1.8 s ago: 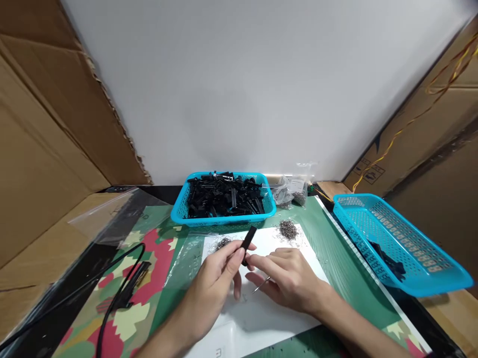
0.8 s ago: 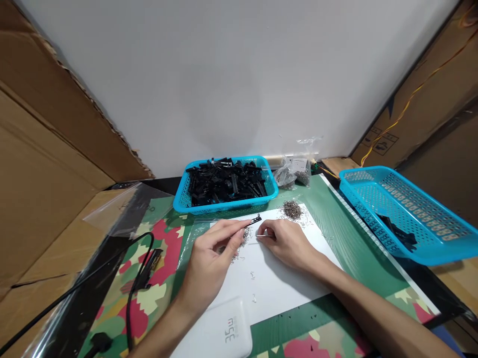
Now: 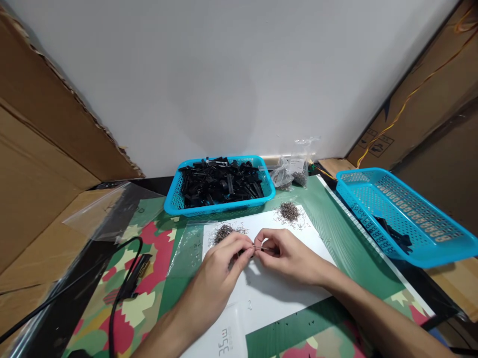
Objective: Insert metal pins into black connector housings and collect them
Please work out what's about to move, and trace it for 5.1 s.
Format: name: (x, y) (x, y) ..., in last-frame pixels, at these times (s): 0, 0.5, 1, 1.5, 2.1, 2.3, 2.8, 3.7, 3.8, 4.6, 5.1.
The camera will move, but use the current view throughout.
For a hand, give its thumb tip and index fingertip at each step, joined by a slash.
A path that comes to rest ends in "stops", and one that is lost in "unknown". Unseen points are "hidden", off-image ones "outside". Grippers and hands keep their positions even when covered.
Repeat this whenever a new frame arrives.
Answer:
black connector housing: (240, 255) (242, 253) (244, 254) (245, 250) (249, 248) (249, 235) (245, 238) (250, 235) (252, 236) (250, 233) (254, 236)
thin metal needle tool: (260, 242) (259, 245) hidden hidden (269, 235) (266, 243) (256, 267) (262, 267) (265, 270) (270, 271) (272, 271)
left hand: (254, 248)/(258, 259) (253, 248)/(258, 254) (252, 249)/(259, 249) (251, 244)/(255, 245) (250, 241)/(249, 241) (243, 236)/(240, 235) (252, 257)/(235, 258) (255, 257)/(241, 244) (255, 256)/(246, 232) (255, 250)/(252, 225) (257, 253)/(253, 226)
right hand: (257, 256)/(258, 255) (255, 253)/(257, 254) (253, 249)/(256, 253) (252, 245)/(252, 246) (255, 242)/(257, 244) (262, 239)/(264, 243) (263, 255)/(254, 261) (265, 256)/(258, 261) (266, 257)/(259, 261) (265, 256)/(262, 257) (266, 255)/(262, 262)

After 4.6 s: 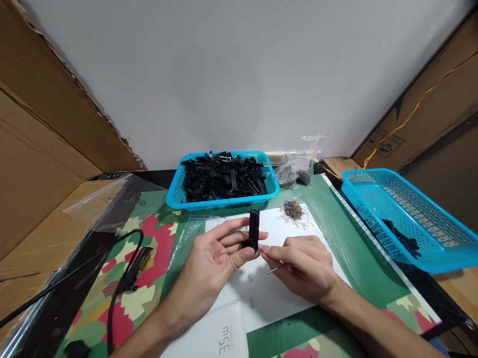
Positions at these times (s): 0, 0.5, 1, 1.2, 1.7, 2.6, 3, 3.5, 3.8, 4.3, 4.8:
black connector housing: (254, 230) (258, 233) (258, 234) (259, 233) (252, 225) (270, 240) (266, 242) (265, 252) (263, 255) (260, 259) (256, 261)
thin metal needle tool: (274, 270) (276, 269) (273, 261) (275, 257) hidden hidden (280, 257) (260, 233) hidden hidden hidden
left hand: (259, 247)/(255, 221) (260, 250)/(256, 222) (255, 255)/(253, 224) (256, 252)/(257, 223) (247, 235)/(254, 219) (258, 258)/(259, 240) (250, 255)/(256, 245) (252, 258)/(253, 261) (252, 261)/(249, 268) (254, 261)/(253, 270) (252, 260)/(257, 268)
right hand: (269, 254)/(265, 255) (270, 252)/(265, 259) (265, 255)/(260, 260) (262, 258)/(259, 256) (271, 244)/(265, 235) (279, 245)/(268, 245) (267, 256)/(266, 236) (266, 236)/(264, 243) (261, 239)/(263, 243) (258, 244)/(262, 249) (260, 251)/(261, 260)

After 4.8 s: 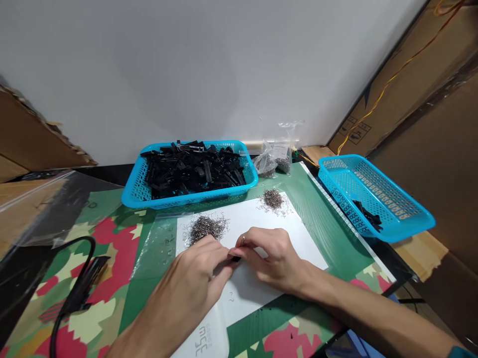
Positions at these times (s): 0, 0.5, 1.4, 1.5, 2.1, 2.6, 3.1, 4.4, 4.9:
black connector housing: (234, 259) (234, 231) (198, 223) (197, 224) (209, 223) (221, 220) (203, 215) (210, 220) (212, 219)
thin metal needle tool: hidden (281, 194) (236, 259) (236, 258) (235, 259) (241, 236) (229, 255) hidden hidden
left hand: (230, 258)/(235, 266) (229, 243)/(224, 236) (206, 224)/(199, 223) (207, 225)/(202, 224) (218, 232)/(218, 230) (226, 236)/(232, 236) (217, 229)/(219, 231) (224, 232)/(225, 239) (224, 232)/(226, 239)
right hand: (236, 248)/(239, 256) (275, 199)/(266, 200) (234, 272)/(229, 276) (237, 268)/(232, 275) (235, 268)/(233, 273) (235, 244)/(239, 246) (227, 264)/(228, 270) (254, 240)/(239, 246) (246, 241)/(244, 242)

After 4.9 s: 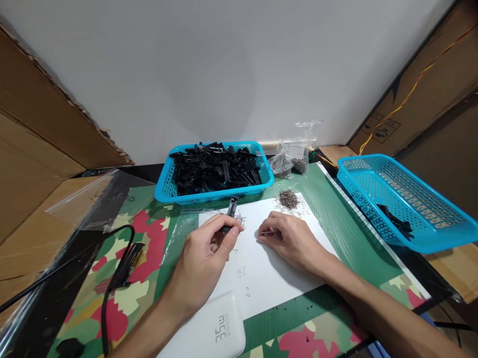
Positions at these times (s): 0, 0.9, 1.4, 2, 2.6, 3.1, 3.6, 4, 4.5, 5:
black connector housing: (230, 214) (245, 226) (246, 226) (241, 222) (255, 237) (256, 245) (256, 243) stops
thin metal needle tool: hidden hidden (268, 233) (267, 235) (275, 222) (270, 231) (269, 235) (271, 229) (275, 221) (279, 211)
left hand: (242, 227)/(242, 233) (255, 242)/(255, 246) (257, 244)/(256, 248) (252, 238)/(250, 242) (252, 243)/(253, 263) (260, 252)/(250, 275) stops
right hand: (261, 237)/(259, 238) (257, 237)/(258, 233) (255, 245)/(256, 242) (256, 238)/(255, 243) (272, 227)/(272, 235) (271, 237)/(272, 246) (269, 238)/(264, 242) (269, 238)/(277, 256) (277, 218)/(271, 228) (269, 215)/(269, 229)

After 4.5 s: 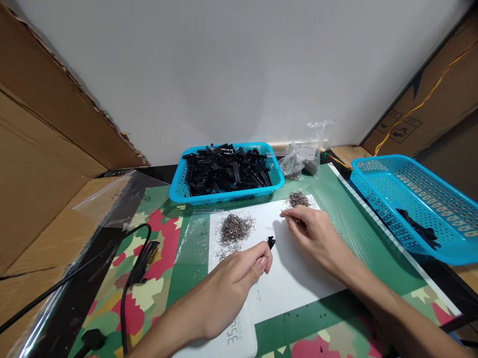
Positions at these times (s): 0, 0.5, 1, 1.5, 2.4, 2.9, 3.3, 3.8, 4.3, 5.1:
black connector housing: (269, 244) (270, 243) (271, 243) (272, 242) (265, 241) (313, 205) (421, 202) hidden hidden hidden
thin metal needle tool: (286, 222) (290, 212) (284, 216) (285, 215) hidden hidden hidden hidden hidden hidden
left hand: (271, 255)/(264, 279) (272, 255)/(264, 278) (272, 254)/(262, 277) (273, 260)/(269, 275) (269, 252)/(265, 251) (255, 234)/(249, 215) (256, 239)/(258, 253) (258, 255)/(258, 271) (253, 261)/(255, 276) (226, 220)/(231, 206)
right hand: (288, 219)/(282, 229) (281, 216)/(280, 230) (275, 222)/(275, 233) (276, 223)/(275, 234) (281, 215)/(274, 220) (337, 197)/(326, 198) (433, 210)/(429, 209) (340, 196)/(336, 200) (244, 188)/(240, 187) (265, 204)/(261, 204)

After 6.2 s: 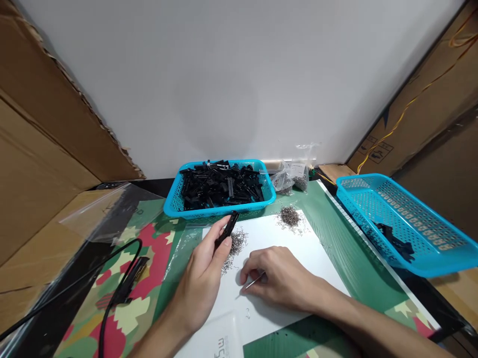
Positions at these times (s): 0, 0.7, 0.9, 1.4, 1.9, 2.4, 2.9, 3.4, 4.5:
black connector housing: (227, 230) (235, 232) (235, 232) (234, 232) (234, 232) (244, 239) (243, 243) (247, 239) (252, 238)
thin metal needle tool: (252, 283) (255, 269) (256, 269) (253, 275) (255, 259) (260, 247) (261, 262) (262, 278) (276, 282)
left hand: (231, 235)/(229, 217) (241, 240)/(242, 235) (241, 242)/(242, 237) (244, 242)/(243, 241) (245, 242)/(246, 250) (252, 251)/(255, 262) (250, 248)/(246, 269) (247, 244)/(247, 269) (254, 257)/(255, 226)
right hand: (246, 292)/(241, 287) (248, 281)/(248, 275) (250, 280)/(246, 279) (253, 281)/(244, 276) (250, 263)/(250, 265) (249, 251)/(254, 253) (255, 253)/(254, 248) (265, 257)/(255, 263) (270, 252)/(259, 261)

